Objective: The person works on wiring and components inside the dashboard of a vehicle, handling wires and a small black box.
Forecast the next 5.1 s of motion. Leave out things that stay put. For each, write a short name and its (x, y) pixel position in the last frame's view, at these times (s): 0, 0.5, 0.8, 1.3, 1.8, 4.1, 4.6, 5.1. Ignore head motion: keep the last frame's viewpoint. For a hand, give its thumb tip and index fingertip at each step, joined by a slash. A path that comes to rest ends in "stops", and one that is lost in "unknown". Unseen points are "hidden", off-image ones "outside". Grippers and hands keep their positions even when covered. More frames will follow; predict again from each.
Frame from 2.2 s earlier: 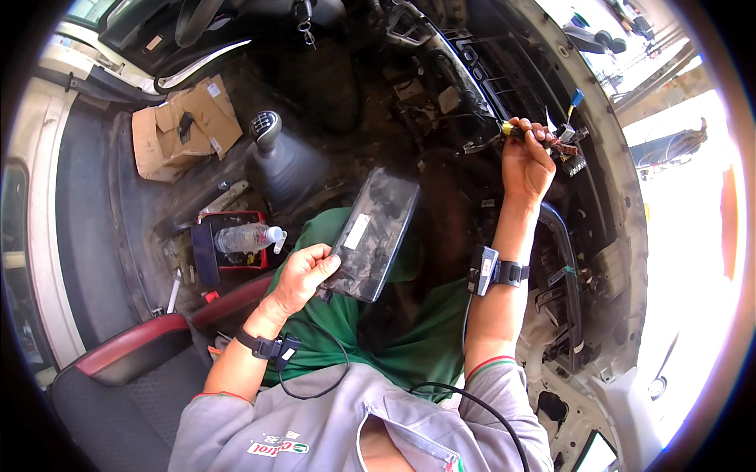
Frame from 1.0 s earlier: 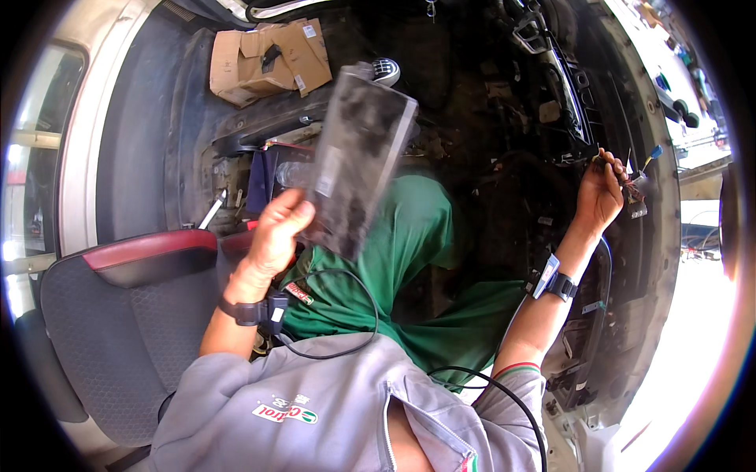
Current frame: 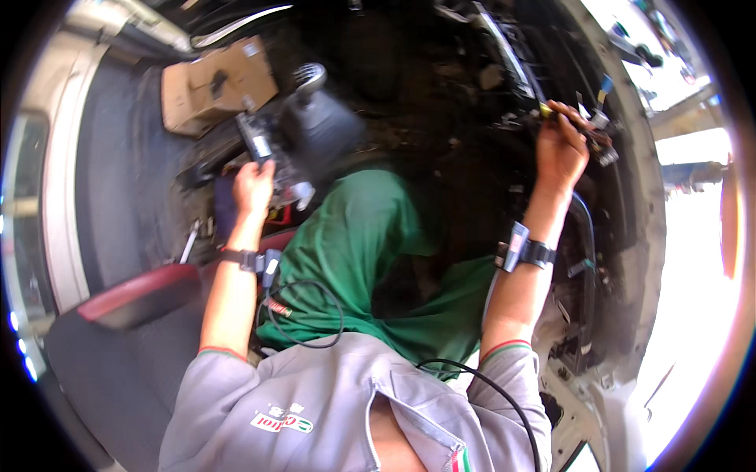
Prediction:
wiring harness with connectors and yellow tape: (581, 125) (581, 132) (577, 133) (573, 138) (584, 139) (574, 126) (571, 130) (570, 132)
small black square box: (490, 77) (490, 77) (490, 77) (495, 83) (492, 80) (514, 74) (511, 75) (509, 65)
left hand: (270, 164)/(264, 172) (368, 144)/(363, 121) (477, 86)/(456, 71) (491, 99)/(483, 84) (495, 83)/(494, 84) (518, 95)/(513, 70) (510, 94)/(504, 72) (503, 84)/(502, 59)
right hand: (561, 120)/(579, 120) (562, 123)/(580, 125) (559, 125)/(572, 120) (549, 112)/(558, 110) (555, 105)/(580, 94) (550, 105)/(548, 91) (551, 107)/(569, 97) (551, 113)/(572, 101)

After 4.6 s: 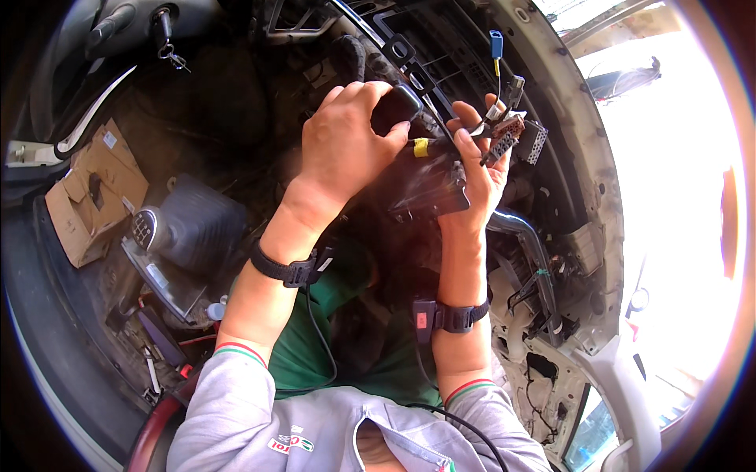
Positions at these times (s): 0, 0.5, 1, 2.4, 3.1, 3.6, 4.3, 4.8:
wiring harness with connectors and yellow tape: (490, 133) (488, 136) (514, 129) (528, 132) (459, 107) stops
left hand: (399, 120)/(384, 93) (386, 108)/(378, 76) (351, 116)/(358, 101) (399, 154)/(410, 133) (368, 147)/(376, 141) (361, 166)/(355, 141) (359, 167)/(347, 160) (393, 167)/(380, 159)
right hand: (462, 132)/(485, 102) (464, 139)/(490, 106) (514, 125)/(500, 104) (520, 153)/(524, 115) (403, 220)/(417, 185) (402, 204)/(401, 197) (394, 198)/(397, 186) (414, 196)/(414, 184)

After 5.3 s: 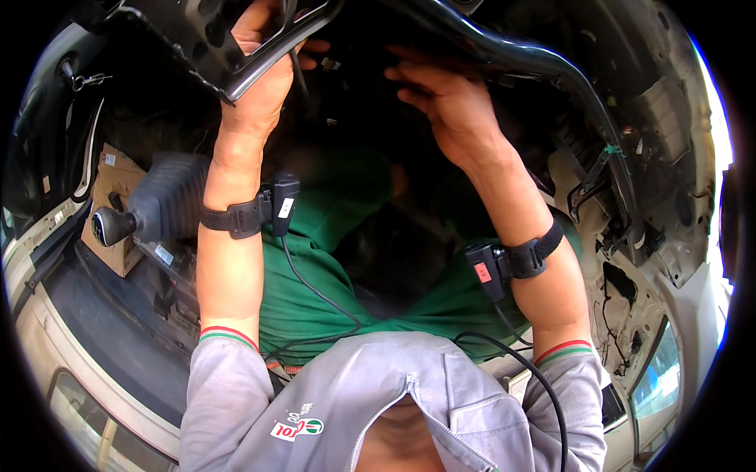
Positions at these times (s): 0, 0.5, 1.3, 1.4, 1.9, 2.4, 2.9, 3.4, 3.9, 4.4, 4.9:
left hand: (306, 23)/outside outside (302, 8)/outside (295, 6)/outside (323, 33)/(330, 24) (339, 21)/(326, 12) (324, 4)/(319, 4) (306, 32)/(309, 15) (318, 43)/(304, 34) (317, 32)/(304, 21) (353, 14)/(350, 24)
right hand: (406, 65)/(399, 47) (411, 63)/(407, 40) (410, 52)/(403, 42) (401, 53)/(395, 42) (387, 53)/(381, 33) (379, 64)/(374, 41) (376, 52)/(367, 36) (363, 51)/(364, 32) (349, 59)/(356, 44) (359, 50)/(358, 38) (371, 49)/(363, 35)

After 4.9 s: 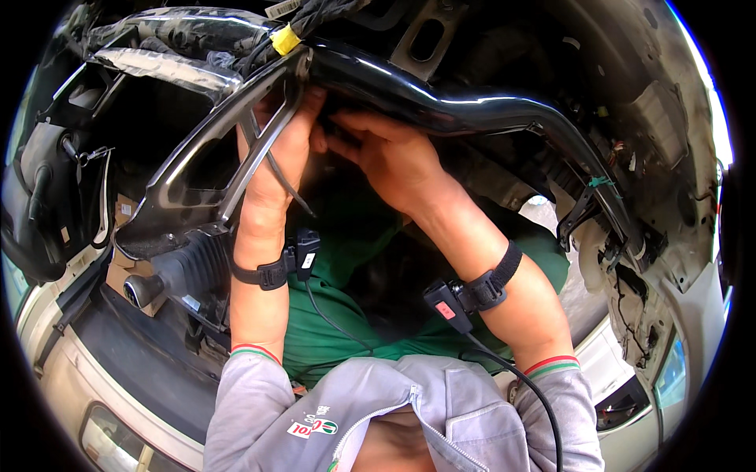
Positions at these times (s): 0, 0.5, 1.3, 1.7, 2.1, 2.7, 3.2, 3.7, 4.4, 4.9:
left hand: (321, 83)/(322, 91) (316, 84)/(312, 85) (273, 90)/(262, 85) (315, 87)/(310, 76) (310, 91)/(314, 76) (327, 112)/(303, 72) (321, 113)/(310, 85) (327, 96)/(308, 73) (342, 103)/(328, 64) (341, 101)/(333, 63)
right hand: (347, 113)/(337, 98) (346, 113)/(339, 95) (344, 117)/(335, 112) (346, 107)/(333, 98) (348, 107)/(335, 97) (355, 79)/(341, 73) (350, 82)/(340, 76) (370, 110)/(356, 97) (378, 114)/(368, 103) (378, 112)/(370, 99)

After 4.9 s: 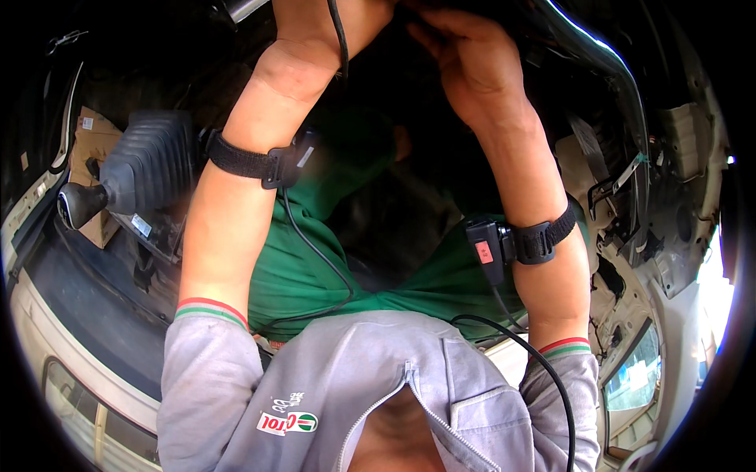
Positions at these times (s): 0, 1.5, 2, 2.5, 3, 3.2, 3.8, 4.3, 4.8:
thin black cable with plug: (339, 29) (339, 29) (339, 29) (339, 29) outside outside (227, 17) (207, 16) outside
left hand: outside outside outside outside outside outside (119, 68)/(157, 70) (100, 79)/(143, 81) (302, 33)/(317, 40)
right hand: (432, 15)/(424, 1) (415, 19)/outside (401, 22)/(393, 4) (412, 26)/(399, 12) (391, 29)/(376, 15) (355, 27)/(334, 19) (341, 19)/(311, 11) (323, 23)/(298, 5) (324, 23)/outside

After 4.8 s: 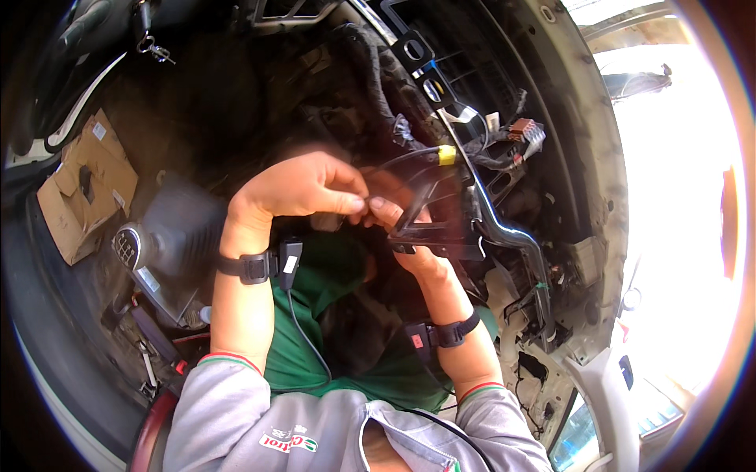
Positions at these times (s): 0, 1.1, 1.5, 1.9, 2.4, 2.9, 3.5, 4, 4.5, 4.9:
thin black cable with plug: (399, 158) (396, 143) (398, 138) (397, 135) (417, 148) (423, 137) (431, 136) (433, 135) (399, 125) (366, 122)
left hand: (364, 209)/(364, 209) (358, 160)/(351, 168) (335, 146)/(317, 144) (336, 151)/(323, 141) (377, 213)/(375, 187) (402, 166)/(400, 165) (404, 155)/(415, 134) (411, 156)/(413, 132) (350, 121)/(357, 99) (331, 109)/(341, 104)
right hand: (373, 202)/(365, 173) (368, 197)/(369, 186) (372, 208)/(375, 193) (377, 205)/(392, 198) (409, 180)/(418, 192) (404, 184)/(425, 172) (420, 173)/(415, 177) (423, 184)/(419, 182) (419, 195)/(431, 168) (412, 198)/(431, 170)

